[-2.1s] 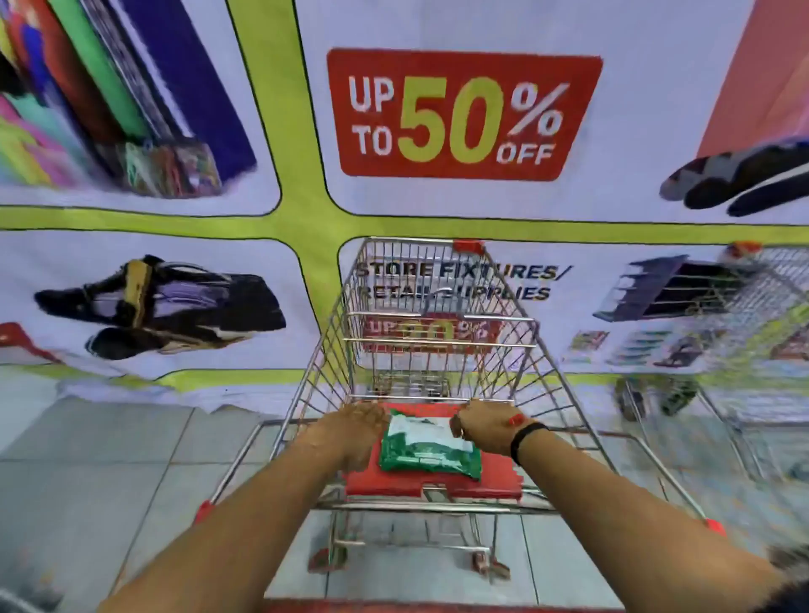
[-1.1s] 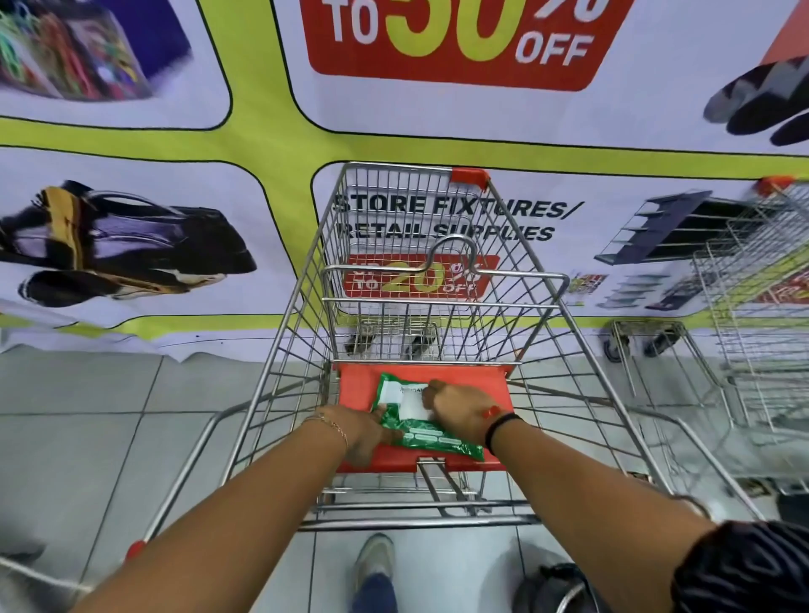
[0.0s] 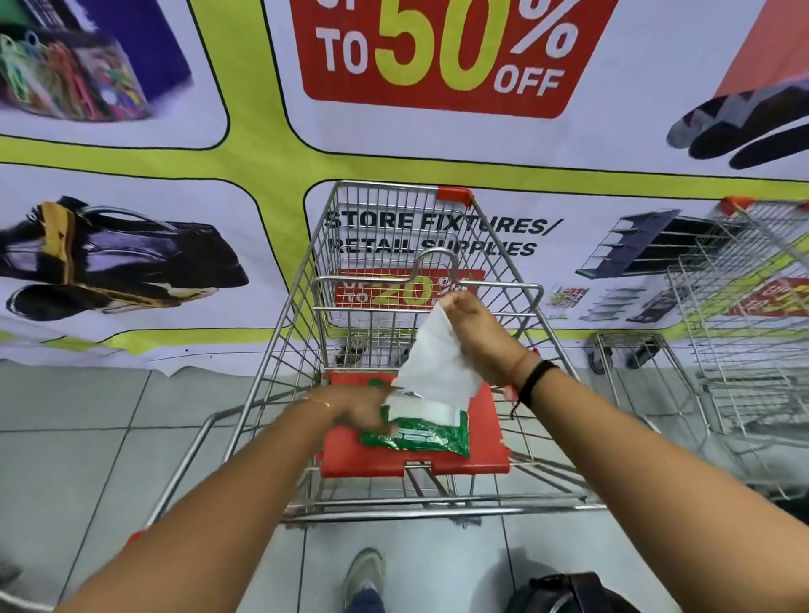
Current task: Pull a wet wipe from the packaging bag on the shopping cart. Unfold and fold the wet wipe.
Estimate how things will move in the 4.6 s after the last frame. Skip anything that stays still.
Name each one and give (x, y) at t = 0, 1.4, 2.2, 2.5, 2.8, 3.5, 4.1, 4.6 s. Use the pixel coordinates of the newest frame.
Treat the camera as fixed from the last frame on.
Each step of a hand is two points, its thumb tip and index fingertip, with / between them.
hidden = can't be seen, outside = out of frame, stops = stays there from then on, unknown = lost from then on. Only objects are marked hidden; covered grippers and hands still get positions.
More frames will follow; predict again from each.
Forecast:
white wet wipe: (437, 360) (488, 435) (508, 434) (528, 420) (517, 414) (559, 436) (525, 443) (537, 453)
green and white wet wipe packet: (418, 422) (432, 483) stops
left hand: (395, 436)/(402, 397) (433, 418)/(414, 447) (421, 410)/(429, 416) (440, 390)/(442, 403) (403, 346)/(414, 371) (499, 419)/(500, 415) (405, 345)/(440, 366) (407, 366)/(443, 376)
right hand: (444, 298)/(439, 309) (516, 367)/(514, 379) (539, 397)/(535, 390) (589, 352)/(597, 366) (586, 377)/(593, 400) (651, 328)/(667, 391) (603, 382)/(631, 464) (634, 380)/(671, 464)

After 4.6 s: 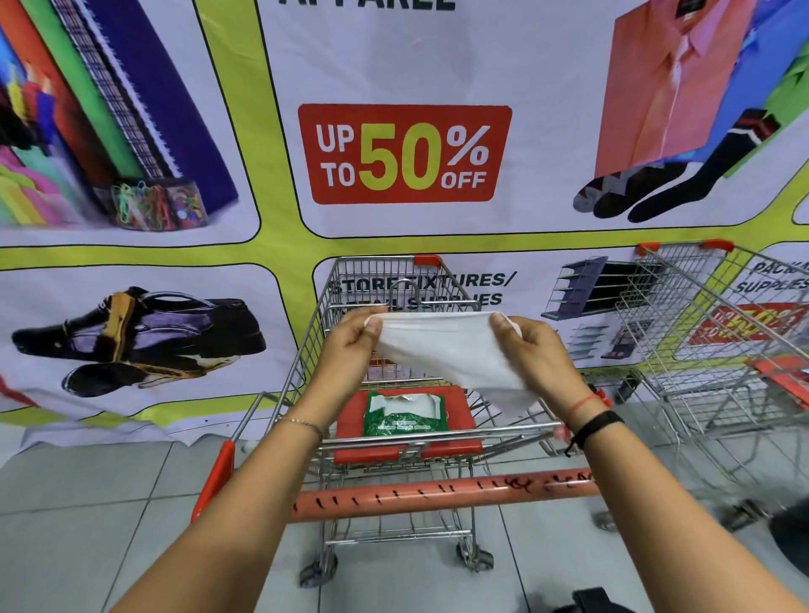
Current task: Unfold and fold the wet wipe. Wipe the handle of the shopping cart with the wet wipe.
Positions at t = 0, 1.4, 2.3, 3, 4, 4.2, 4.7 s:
white wet wipe: (446, 353) (442, 487) (498, 490) (520, 488) (435, 494) (340, 512) (336, 502)
left hand: (376, 312)/(396, 320) (398, 436)/(384, 473) (262, 433)/(275, 433) (225, 424)/(272, 430) (219, 418)/(277, 431) (215, 423)/(268, 429) (221, 425)/(274, 427)
right hand: (490, 312)/(509, 346) (486, 442)/(510, 425) (482, 480)/(494, 468) (503, 478)/(514, 461) (371, 508)/(380, 475) (256, 524)/(268, 491) (276, 522)/(295, 494)

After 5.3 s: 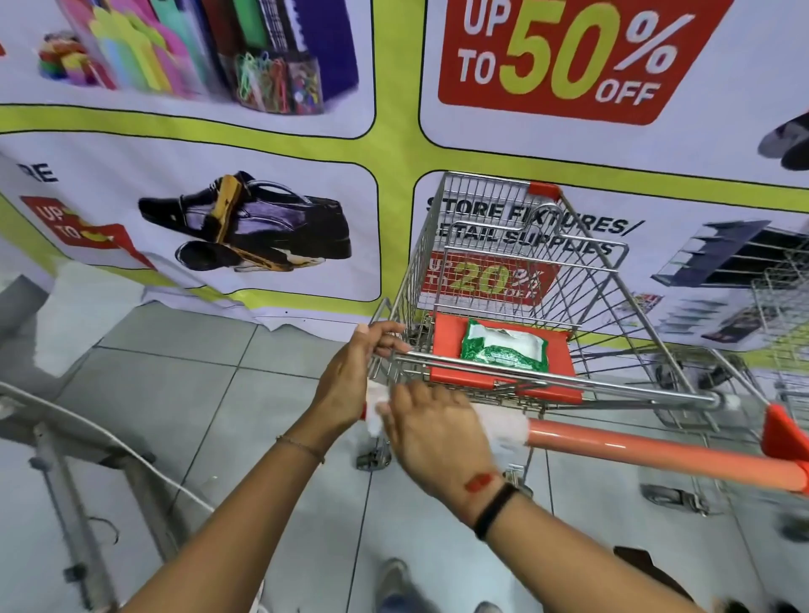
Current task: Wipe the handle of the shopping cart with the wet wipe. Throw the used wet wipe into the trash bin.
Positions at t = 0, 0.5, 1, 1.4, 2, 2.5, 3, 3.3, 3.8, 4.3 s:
white wet wipe: (453, 417) (467, 418) (478, 423) (518, 431) (510, 426) (475, 420) (764, 467) (787, 478) outside outside
left hand: (364, 323)/(411, 330) (362, 322)/(408, 329) (363, 324)/(408, 328) (372, 332)/(407, 319) (369, 323)/(412, 320) (375, 329)/(411, 319) (410, 362)/(403, 350) (608, 425)/(560, 386) outside outside
right hand: (389, 406)/(408, 422) (407, 393)/(427, 415) (430, 412)/(442, 415) (489, 417)/(499, 412) (447, 427)/(457, 397) (458, 425)/(479, 410) (787, 466)/(756, 433) (805, 467)/(803, 422) outside outside

